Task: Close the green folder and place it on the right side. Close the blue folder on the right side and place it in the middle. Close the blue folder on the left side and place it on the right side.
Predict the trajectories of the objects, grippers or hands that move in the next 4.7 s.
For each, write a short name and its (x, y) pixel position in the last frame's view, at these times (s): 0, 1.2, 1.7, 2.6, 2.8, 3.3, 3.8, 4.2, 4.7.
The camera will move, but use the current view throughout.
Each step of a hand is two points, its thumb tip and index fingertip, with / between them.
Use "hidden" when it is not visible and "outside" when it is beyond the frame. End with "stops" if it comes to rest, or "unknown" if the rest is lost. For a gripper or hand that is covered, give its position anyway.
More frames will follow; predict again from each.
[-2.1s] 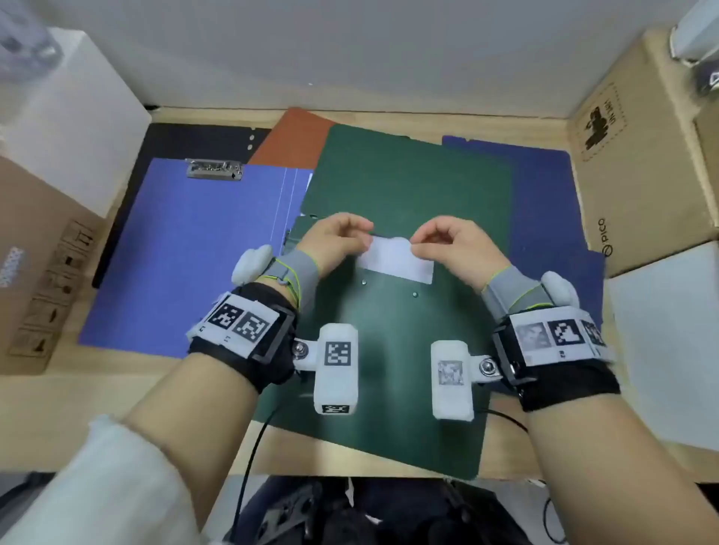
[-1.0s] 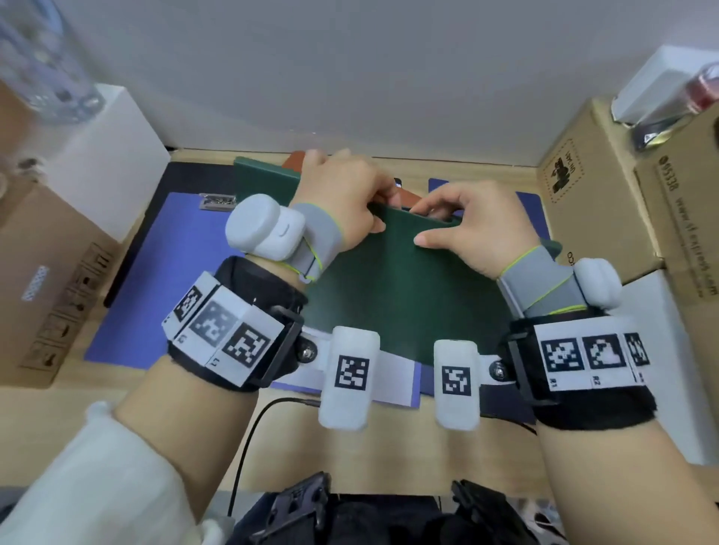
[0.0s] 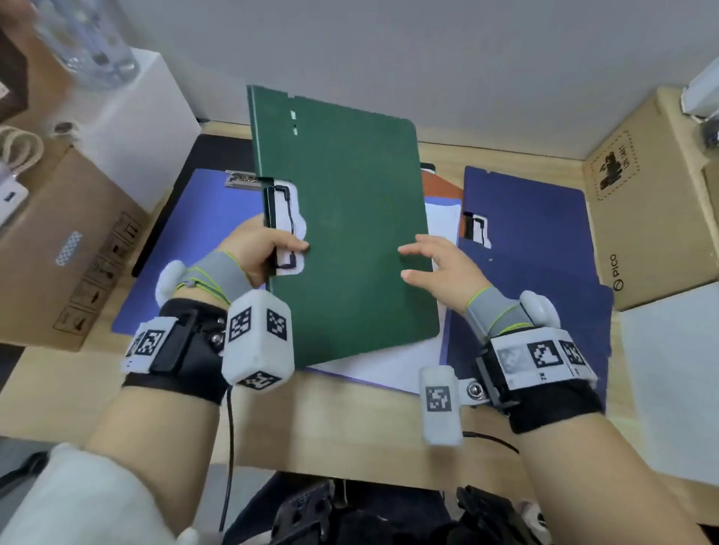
dark green folder: (346, 230) (342, 258) (337, 221) (337, 221) (337, 221) (337, 221) (337, 221) (337, 221) (318, 257)
navy blue folder: (550, 298) (550, 298) (513, 324) (558, 241) (574, 240) (556, 170) (545, 256) (539, 259) (539, 259)
left hand: (302, 248)/(298, 234) (421, 303)/(391, 238) (388, 317)/(379, 250) (481, 256)/(459, 245) (614, 156)/(558, 186) (524, 166)/(526, 162) (497, 226)/(496, 229) (417, 216)/(417, 205) (285, 274)/(254, 265)
right hand: (403, 273)/(397, 251) (424, 299)/(422, 288) (475, 301)/(507, 248) (618, 186)/(612, 187) (587, 187)/(576, 178) (499, 226)/(514, 176) (462, 285)/(472, 254) (440, 249)/(442, 232) (360, 287)/(374, 255)

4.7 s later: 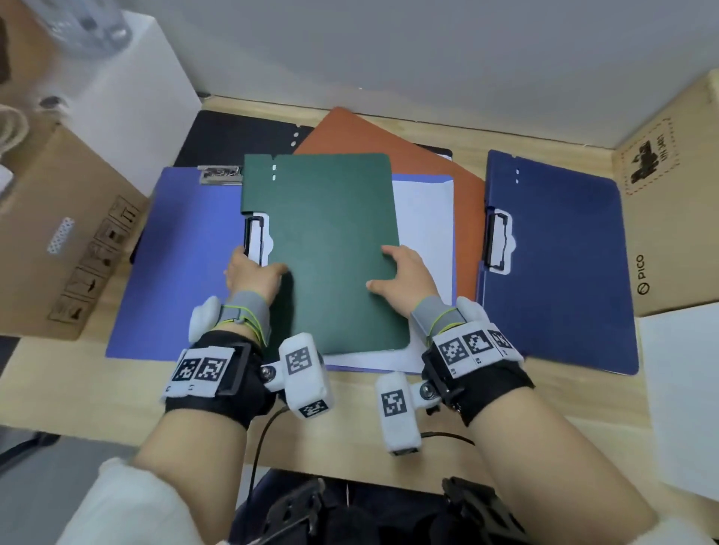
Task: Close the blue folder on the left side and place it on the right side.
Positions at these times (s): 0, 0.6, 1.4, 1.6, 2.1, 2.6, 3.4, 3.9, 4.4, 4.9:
dark green folder: (326, 253) (369, 239) (579, 268) (582, 269) (569, 265) stops
bright blue folder: (191, 258) (191, 258) (191, 258) (191, 258) (191, 258) (191, 258) (327, 266) (379, 261) (381, 236) (533, 248)
left hand: (289, 266)/(257, 254) (288, 230)/(284, 245) (522, 266)/(501, 254) (518, 259)/(525, 257) (330, 253)/(326, 236) (210, 331)/(180, 347) (300, 299)/(295, 275) (312, 264)/(311, 270) (295, 223)/(297, 234) (458, 233)/(445, 219)
right hand: (369, 282)/(384, 248) (426, 242)/(446, 215) (549, 318)/(560, 289) (544, 307)/(553, 286) (403, 260)/(406, 233) (353, 304)/(339, 281) (326, 163)/(329, 144) (432, 256)/(424, 224) (434, 256)/(443, 240) (562, 267)/(605, 249)

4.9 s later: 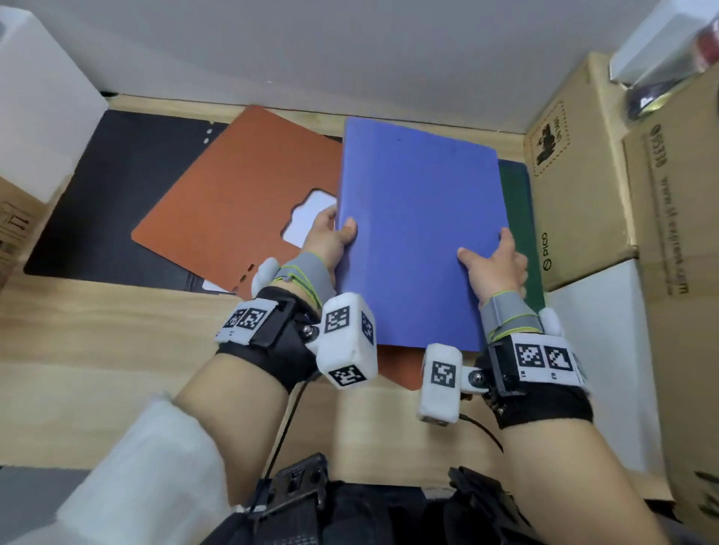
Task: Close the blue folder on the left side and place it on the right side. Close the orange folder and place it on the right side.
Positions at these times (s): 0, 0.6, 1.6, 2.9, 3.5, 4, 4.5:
bright blue folder: (421, 230) (460, 241) (368, 229) stops
orange folder: (275, 214) (275, 214) (269, 201) (174, 38) (209, 77) (258, 109) (413, 210)
left hand: (356, 221)/(348, 208) (370, 228)/(361, 211) (344, 232)/(340, 237) (186, 84)/(194, 46) (123, 151)/(60, 114) (167, 122)/(140, 101) (328, 199)/(318, 171)
right hand: (462, 248)/(504, 228) (430, 253)/(452, 231) (373, 277)/(376, 231) (378, 140)/(329, 162) (475, 105)/(398, 93) (531, 140)/(427, 83) (586, 277)/(534, 242)

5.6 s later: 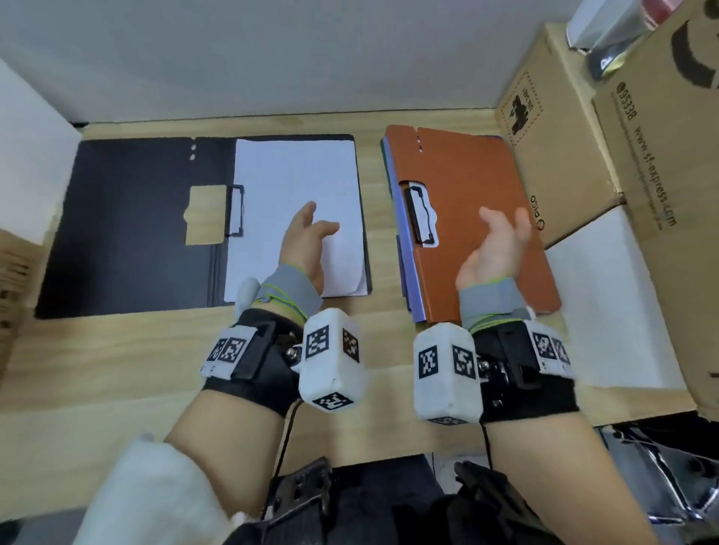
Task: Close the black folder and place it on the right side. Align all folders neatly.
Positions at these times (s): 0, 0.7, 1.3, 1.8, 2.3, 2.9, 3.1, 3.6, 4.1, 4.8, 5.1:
dark green folder: (390, 180) (390, 180) (390, 180) (390, 180) hidden hidden hidden hidden hidden (461, 30) (466, 45)
navy blue folder: (402, 275) (402, 275) (402, 275) hidden hidden hidden hidden hidden hidden (485, 20) (496, 36)
navy blue folder: hidden hidden hidden hidden hidden hidden hidden hidden hidden outside (515, 25)
bright blue folder: (404, 236) (404, 236) (404, 236) (404, 236) (404, 236) (404, 236) (404, 236) (404, 236) (360, 178) (464, 48) (474, 67)
orange folder: (472, 219) (472, 219) (472, 219) (472, 219) (472, 219) (472, 219) (472, 219) (472, 219) (366, 139) (464, 63) (479, 83)
olive green folder with black interior: (213, 222) (213, 222) (263, 185) (295, 209) (294, 147) (453, 215) (475, 220) (469, 215) (440, 220) (458, 186) (471, 200)
left hand: (333, 230)/(313, 207) (142, 296)/(158, 290) (234, 271)/(225, 255) (245, 252)/(242, 258) (198, 197)/(205, 199) (400, 258)/(389, 240) (428, 241)/(422, 236) (434, 210)/(439, 217) (408, 229)/(400, 225) (403, 215)/(355, 149) (395, 237)/(364, 161)
right hand: (475, 215)/(508, 205) (288, 266)/(291, 242) (349, 221)/(317, 235) (362, 233)/(351, 224) (364, 233)/(388, 201) (497, 242)/(516, 242) (492, 245)/(526, 248) (502, 237)/(520, 240) (467, 242)/(476, 237) (539, 176)/(547, 151) (590, 157)/(581, 131)

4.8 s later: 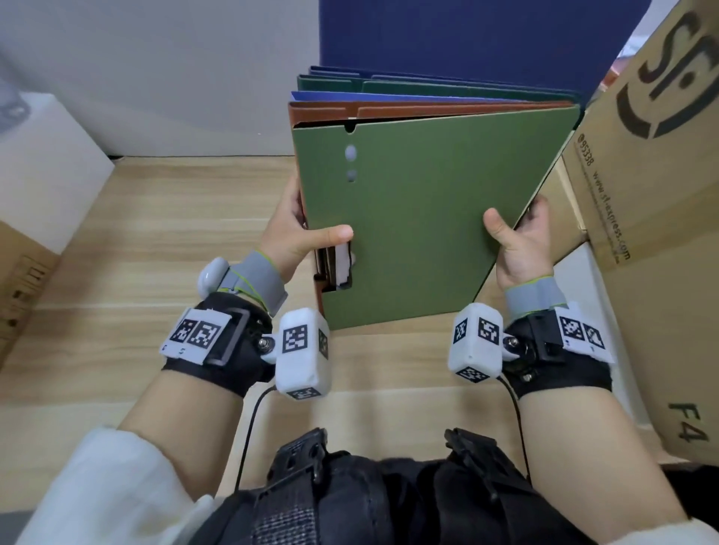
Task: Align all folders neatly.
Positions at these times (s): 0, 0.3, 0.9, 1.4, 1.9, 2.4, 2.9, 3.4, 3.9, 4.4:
dark green folder: (433, 88) (434, 101) (443, 99) (435, 99) (436, 100) (452, 107) (450, 125) hidden hidden hidden
navy blue folder: (433, 78) (434, 88) (445, 87) (435, 91) (438, 91) (451, 97) (451, 113) hidden hidden hidden
navy blue folder: (472, 39) (452, 80) (453, 80) (438, 85) (441, 85) (453, 91) (453, 106) hidden hidden hidden
bright blue folder: (416, 98) (417, 110) (435, 111) (428, 110) (423, 111) (441, 120) (442, 139) (362, 181) (375, 197) (381, 186)
orange folder: (421, 110) (429, 123) (427, 122) (432, 125) (433, 128) (451, 136) (456, 156) (416, 169) (381, 181) (385, 150)
olive green folder with black interior: (421, 214) (428, 224) (429, 214) (430, 215) (427, 216) (437, 219) (441, 227) (435, 201) (437, 218) (440, 205)
left hand: (363, 233)/(334, 180) (346, 247)/(339, 189) (360, 208)/(346, 163) (378, 122)/(306, 38) (359, 290)/(349, 253) (360, 293)/(349, 268) (356, 296)/(338, 272) (386, 264)/(385, 256) (412, 256)/(398, 260) (420, 238)/(401, 246)
right hand: (487, 205)/(506, 187) (523, 187)/(530, 169) (512, 169)/(529, 151) (570, 102)/(553, 107) (458, 238)/(482, 211) (451, 261)/(474, 233) (448, 270)/(469, 246) (462, 243)/(475, 245) (469, 237)/(492, 234) (469, 257)/(472, 244)

